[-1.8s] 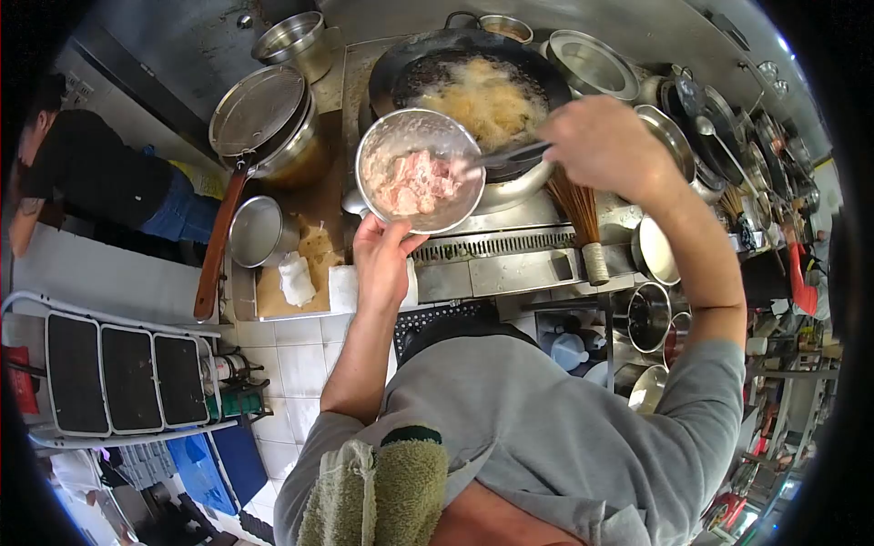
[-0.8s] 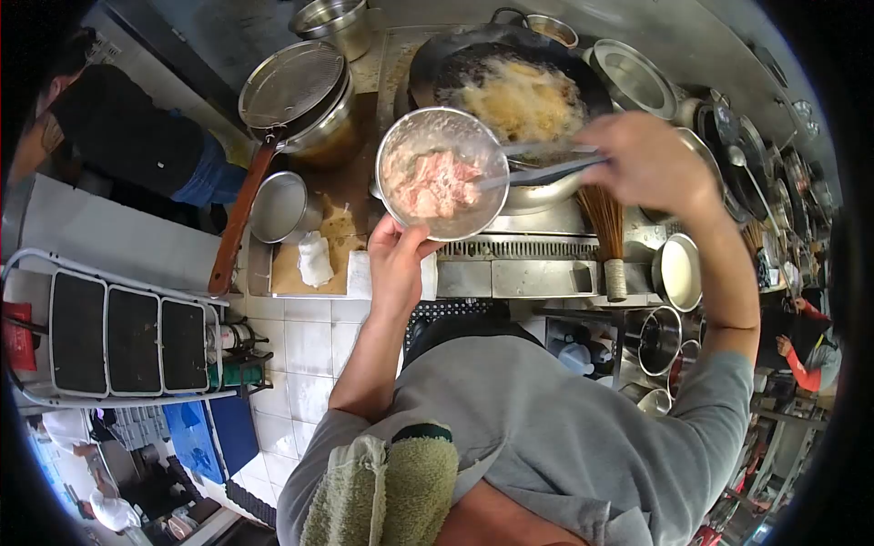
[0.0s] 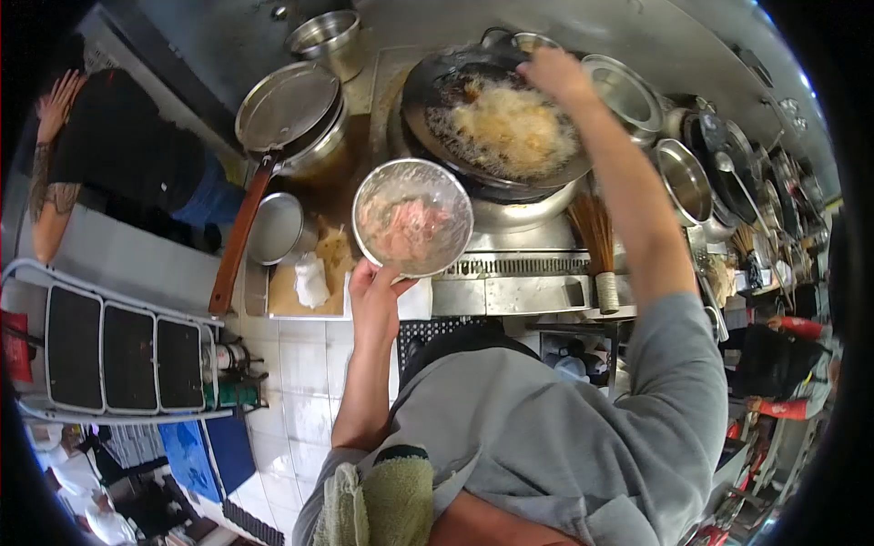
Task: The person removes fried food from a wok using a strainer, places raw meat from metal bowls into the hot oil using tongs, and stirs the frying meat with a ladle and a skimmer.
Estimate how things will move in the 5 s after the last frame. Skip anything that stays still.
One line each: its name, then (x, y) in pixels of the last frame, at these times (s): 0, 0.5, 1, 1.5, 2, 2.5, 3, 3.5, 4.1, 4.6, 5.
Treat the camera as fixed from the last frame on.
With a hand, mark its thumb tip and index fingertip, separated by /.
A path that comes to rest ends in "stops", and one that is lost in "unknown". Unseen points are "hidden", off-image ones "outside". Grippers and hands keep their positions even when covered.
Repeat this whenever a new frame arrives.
metal tongs with black grips: (501, 61) (525, 157) (485, 82) (522, 65) (628, 187) (706, 394) (523, 365) (492, 98) (536, 118) (552, 181) (511, 113)
metal bowl of battered raw meat: (412, 218) (447, 194) (420, 209) (410, 228) (171, 438) (359, 504) (459, 371) (439, 235) (445, 199) (499, 192) (417, 211)
left hand: (395, 262)/(393, 261) (422, 243)/(414, 248) (401, 255)/(398, 252) (372, 282)/(373, 272) (186, 505)/(161, 468) (325, 538)/(316, 521) (411, 408)/(401, 415) (409, 280)/(409, 275) (413, 250)/(409, 252) (456, 230)/(455, 229) (391, 254)/(393, 244)
right hand: (527, 74)/(536, 69) (572, 158)/(569, 143) (516, 83)/(520, 74) (576, 74)/(580, 64) (811, 256)/(810, 248) (729, 436)/(745, 404) (585, 374)/(591, 358) (530, 99)/(531, 92) (580, 124)/(571, 101) (603, 184)/(601, 168) (551, 119)/(550, 109)

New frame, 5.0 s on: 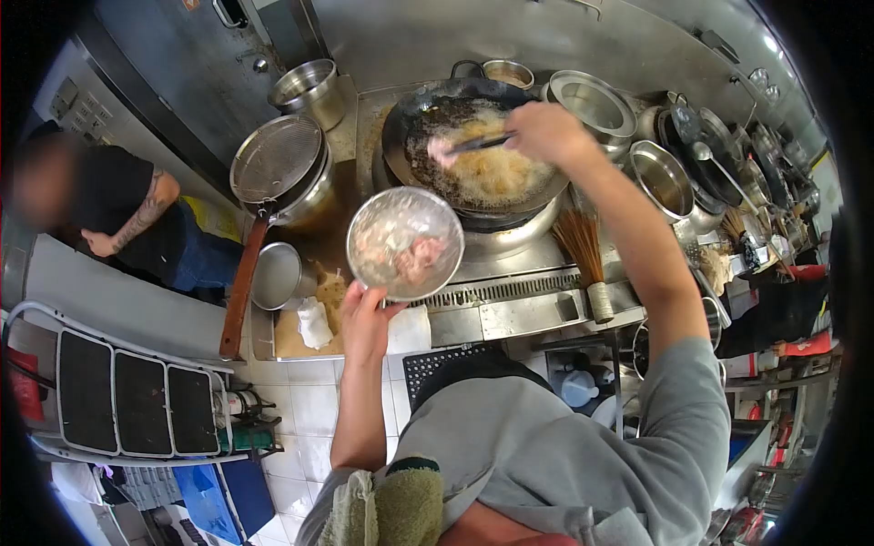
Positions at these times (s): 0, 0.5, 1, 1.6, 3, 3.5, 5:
metal tongs with black grips: (481, 142) (468, 138) (496, 175) (462, 91) (518, 67) (619, 452) outside
metal bowl of battered raw meat: (404, 244) (378, 262) (417, 227) (388, 252) (452, 249) (608, 380) outside
left hand: (384, 286)/(385, 277) (361, 310)/(360, 308) (397, 272)/(394, 274) (376, 296)/(373, 294) (427, 297)/(422, 295) (564, 385)/(575, 370) outside
right hand: (518, 142)/(517, 133) (511, 150)/(512, 126) (544, 170)/(548, 159) (491, 89)/(499, 86) (534, 91)/(546, 92) (592, 478)/(617, 472) outside

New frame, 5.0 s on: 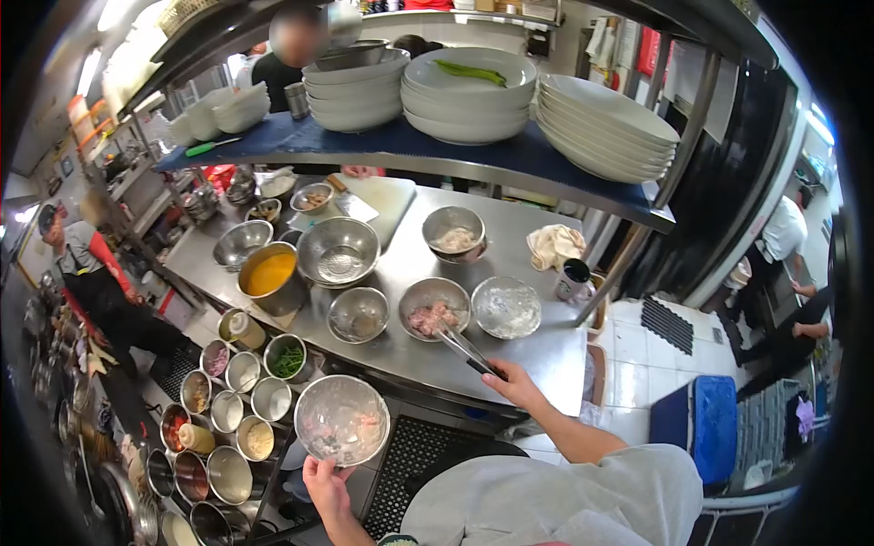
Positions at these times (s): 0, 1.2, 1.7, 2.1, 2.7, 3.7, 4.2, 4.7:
metal tongs with black grips: (471, 356) (482, 359) (482, 358) (482, 356) (483, 357) (482, 363) (531, 276) (405, 393)
metal bowl of battered raw meat: (341, 420) (356, 423) (351, 408) (355, 409) (355, 415) (370, 291) stops
metal bowl of pink raw meat: (434, 310) (434, 310) (434, 310) (434, 310) (434, 310) (434, 310) (434, 310) (354, 438)
left hand: (328, 459)/(323, 454) (353, 456)/(350, 450) (345, 444)/(343, 442) (349, 445)/(346, 445) (346, 452)/(343, 445) (364, 318)/(363, 319) (430, 334)/(429, 338) (359, 473)/(355, 467)
right hand: (482, 379)/(484, 366) (495, 385)/(493, 382) (497, 386)/(496, 382) (499, 383)/(495, 381) (499, 384)/(496, 382) (501, 386)/(498, 375) (525, 303)/(514, 302) (432, 388)/(421, 375)

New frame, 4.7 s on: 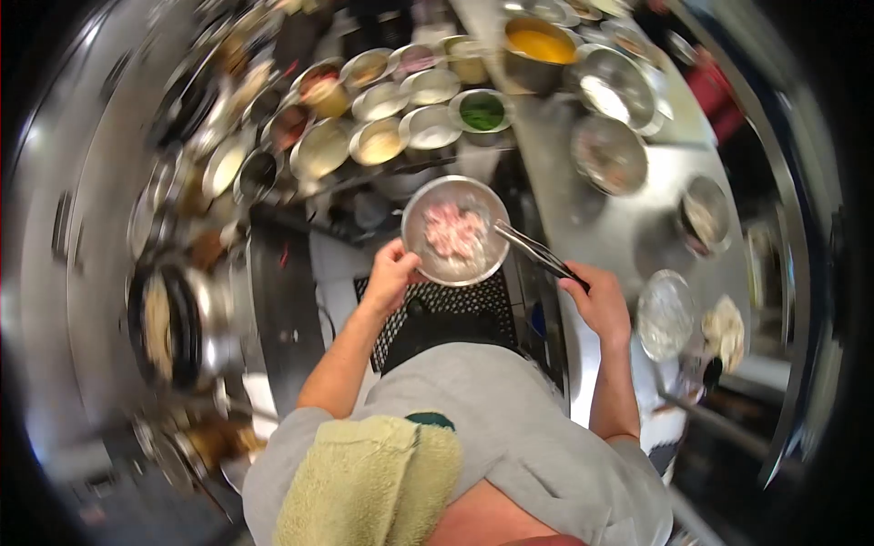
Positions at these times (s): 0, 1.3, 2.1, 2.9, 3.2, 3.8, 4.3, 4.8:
metal tongs with black grips: (541, 255) (69, 298) (106, 323) (119, 356) (80, 334) (112, 325) (130, 346) (107, 340)
metal bowl of pink raw meat: (456, 231) (168, 350) (211, 407) (148, 379) (152, 376) (178, 393) (152, 371) (171, 373)
left hand: (422, 258)/(426, 251) (182, 369)/(180, 369) (222, 426)/(216, 424) (166, 395)/(166, 398) (168, 389)/(165, 389) (188, 405)/(184, 406) (168, 389)/(165, 389) (184, 390)/(180, 389)
right hand: (563, 283)/(569, 262) (64, 274)/(61, 274) (106, 313)/(106, 309) (110, 331)/(107, 326) (74, 315)/(69, 311) (105, 313)/(107, 308) (123, 323)/(118, 315) (104, 325)/(103, 320)

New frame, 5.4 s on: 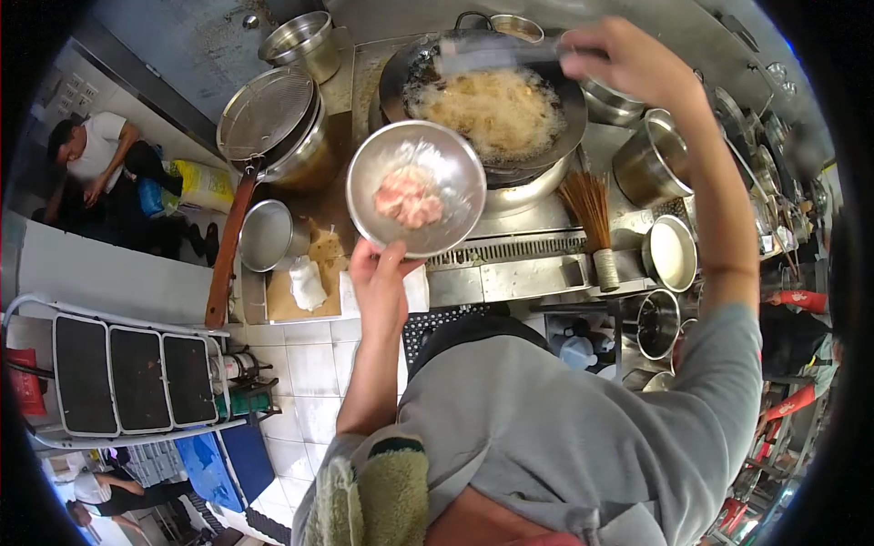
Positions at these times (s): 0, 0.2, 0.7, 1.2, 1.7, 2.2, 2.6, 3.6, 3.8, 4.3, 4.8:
metal tongs with black grips: (519, 52) (543, 170) (569, 59) (581, 25) (651, 245) (676, 276) (635, 248) (467, 58) (450, 63) (509, 190) (595, 74)
metal bowl of pink raw meat: (415, 188) (472, 162) (464, 176) (445, 194) (587, 231) (603, 249) (573, 223) (418, 201) (407, 214) (429, 166) (466, 178)
left hand: (399, 244)/(396, 244) (438, 219)/(436, 214) (440, 228)/(437, 220) (420, 253)/(415, 248) (538, 257)/(540, 231) (551, 271)/(555, 250) (522, 260)/(522, 237) (404, 254)/(401, 244) (392, 270)/(389, 259) (406, 224)/(397, 233) (446, 228)/(442, 230)
right hand: (563, 68)/(563, 55) (594, 182)/(601, 161) (604, 62)/(605, 58) (601, 45)/(608, 42) (670, 268)/(678, 257) (693, 307)/(701, 294) (672, 276)/(674, 268) (502, 56)/(506, 52) (476, 62)/(484, 59) (558, 194)/(565, 169) (635, 91)/(640, 86)

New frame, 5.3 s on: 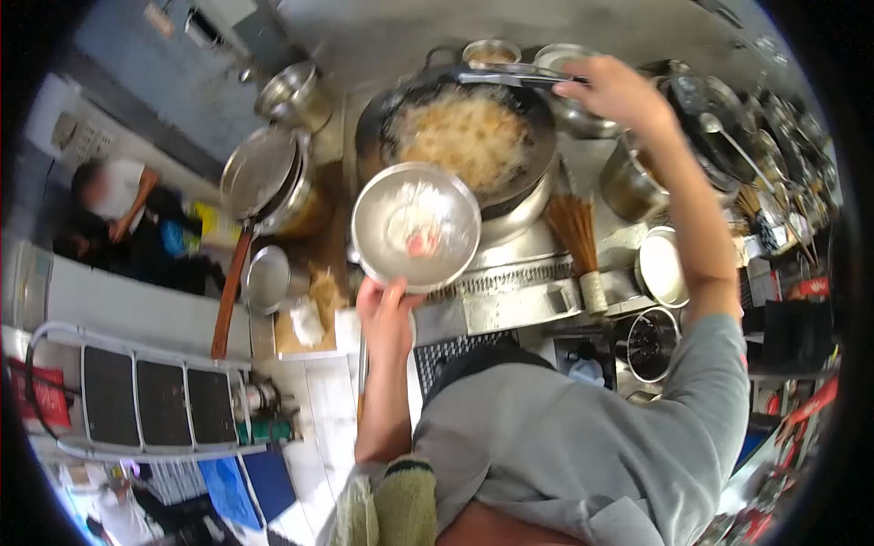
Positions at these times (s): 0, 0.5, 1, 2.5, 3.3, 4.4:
metal tongs with black grips: (519, 74) (542, 131) (548, 185) outside outside outside
metal bowl of pink raw meat: (415, 228) (433, 219) (438, 296) outside outside outside
left hand: (401, 275)/(398, 277) (417, 271)/(412, 275) (399, 326)/(396, 317) outside outside outside
right hand: (561, 93)/(568, 86) (586, 143)/(595, 136) (546, 209)/(558, 215) outside outside outside

